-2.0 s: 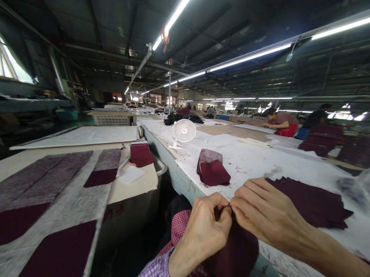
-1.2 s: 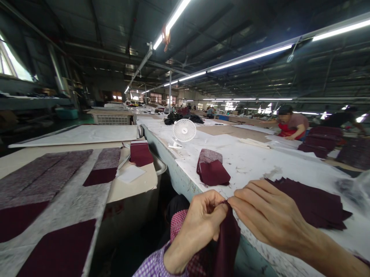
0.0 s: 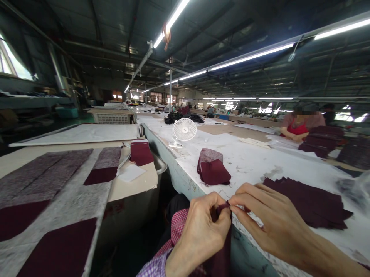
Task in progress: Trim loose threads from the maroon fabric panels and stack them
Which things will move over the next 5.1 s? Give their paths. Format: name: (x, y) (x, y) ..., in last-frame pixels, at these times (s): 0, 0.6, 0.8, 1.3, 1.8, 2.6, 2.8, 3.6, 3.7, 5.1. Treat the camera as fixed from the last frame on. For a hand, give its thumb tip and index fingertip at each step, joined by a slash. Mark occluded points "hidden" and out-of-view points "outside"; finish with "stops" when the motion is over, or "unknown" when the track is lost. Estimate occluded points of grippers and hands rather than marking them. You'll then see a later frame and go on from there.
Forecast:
maroon fabric panel: (223, 245) (220, 259) (224, 230) (229, 244) (221, 242) (223, 217) (221, 216) (232, 239) (235, 239) (243, 251)
left hand: (226, 209)/(225, 220) (225, 212)/(229, 222) (228, 223)/(228, 232) (235, 209)/(229, 219) (229, 212)/(227, 219) (227, 209)/(232, 221) (231, 209)/(231, 223) (242, 220)/(228, 225) (239, 209)/(227, 219) (245, 216)/(234, 230)
right hand: (239, 203)/(234, 209) (236, 203)/(234, 214) (245, 188)/(243, 196) (245, 208)/(240, 214) (244, 207)/(238, 212) (239, 206)/(238, 215) (236, 208)/(239, 213) (251, 185)/(248, 191) (247, 197)/(241, 203) (245, 183)/(242, 191)

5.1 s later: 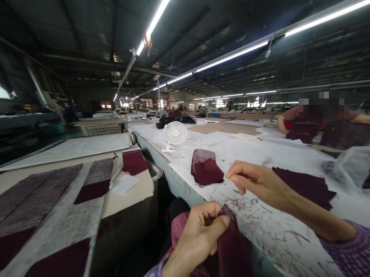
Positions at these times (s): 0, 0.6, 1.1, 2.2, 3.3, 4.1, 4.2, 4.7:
maroon fabric panel: (232, 248) (222, 249) (217, 252) (231, 253) (246, 203) (247, 206) (247, 206) (243, 208)
left hand: (232, 213)/(224, 228) (227, 215)/(220, 230) (220, 220)/(216, 232) (225, 228)/(224, 240) (209, 188)/(211, 190) (224, 191)/(229, 195) (225, 193)/(229, 197) (222, 192)/(221, 191)
right hand: (230, 180)/(229, 188) (225, 208)/(233, 216) (229, 208)/(222, 212) (223, 182)/(219, 192) (247, 188)/(241, 190) (235, 192)/(235, 198) (235, 194)/(234, 200) (245, 221)/(238, 210)

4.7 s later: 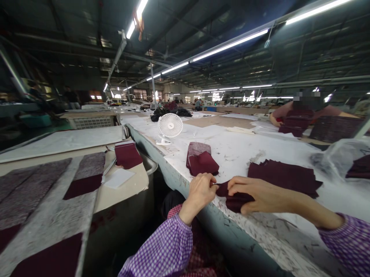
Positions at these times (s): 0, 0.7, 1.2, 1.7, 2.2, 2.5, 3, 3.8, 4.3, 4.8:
maroon fabric panel: (237, 199) (242, 199) (242, 208) (241, 210) (240, 209) (241, 209) (244, 208) hidden hidden hidden
left hand: (217, 184)/(216, 183) (216, 183)/(221, 183) (213, 188)/(217, 190) (211, 187)/(215, 191) (210, 189)/(212, 192) (212, 188)/(212, 193) (200, 181)/(205, 182) (189, 168)/(188, 166) (192, 149)/(194, 150) (201, 148)/(198, 152)
right hand: (239, 212)/(232, 201) (241, 198)/(243, 204) (230, 187)/(220, 190) (229, 192)/(217, 193) (229, 193)/(216, 194) (231, 193)/(215, 193) (227, 190)/(214, 185) unknown

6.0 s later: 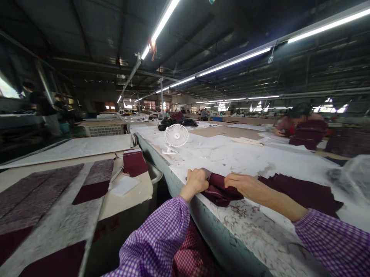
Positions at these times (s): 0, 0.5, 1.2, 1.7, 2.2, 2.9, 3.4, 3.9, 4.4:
small stack of maroon and gray panels: (216, 187) (209, 180) (203, 178) (198, 176) stops
maroon fabric panel: hidden (251, 190) (239, 201) (239, 201) (235, 193) (234, 189) (233, 190) (306, 153) (257, 198)
maroon fabric panel: hidden hidden hidden hidden hidden hidden hidden (230, 192) (220, 185)
left hand: (204, 182)/(206, 183) (200, 179)/(201, 180) (196, 176)/(197, 177) (180, 163)/(182, 163) (221, 187)/(217, 182) (234, 190)/(220, 185) (221, 188)/(220, 188) (214, 183)/(211, 179) (207, 176)/(207, 181)
right hand: (235, 184)/(227, 190) (270, 184)/(263, 185) (212, 175)/(208, 178) (207, 175)/(202, 173) (227, 214)/(229, 213) (229, 204)/(242, 201) (236, 192)/(236, 197) (307, 144)/(303, 157) (246, 186)/(240, 188)

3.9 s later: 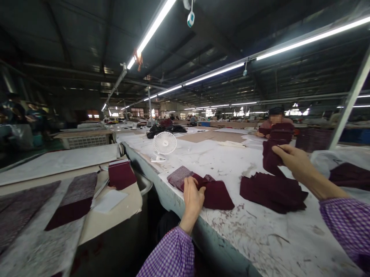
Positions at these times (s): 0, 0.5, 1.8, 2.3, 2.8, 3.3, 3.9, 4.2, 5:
maroon fabric panel: (274, 154) (237, 198) (228, 230) (235, 235) (241, 233) (243, 232) (244, 233) (243, 232) (239, 231)
maroon fabric panel: (217, 195) (207, 189) stops
left hand: (202, 188)/(199, 185) (194, 182)/(195, 187) (196, 203)/(194, 201) (226, 204)/(222, 205) (228, 199)/(231, 201) (229, 202)/(230, 204) (229, 202)/(231, 205) stops
right hand: (273, 146)/(272, 157) (227, 188)/(224, 190) (236, 217)/(240, 211) (241, 219)/(239, 208) (251, 219)/(249, 211) (240, 197)/(235, 200) (241, 200)/(240, 204) (239, 200)/(239, 205) (236, 203)/(232, 208)

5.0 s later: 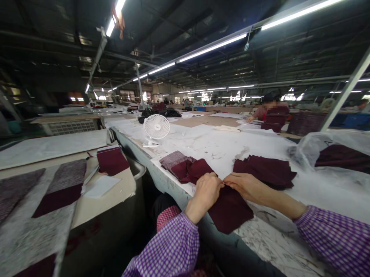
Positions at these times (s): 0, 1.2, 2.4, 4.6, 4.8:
maroon fabric panel: (229, 209) (225, 209) (223, 209) hidden (241, 120)
left hand: (222, 185)/(222, 187) (208, 188)/(212, 190) (196, 187)/(199, 187) (193, 178)/(191, 181) (193, 176)/(194, 174)
right hand: (228, 184)/(224, 188) (221, 196)/(213, 188) (214, 200)/(202, 189) unknown

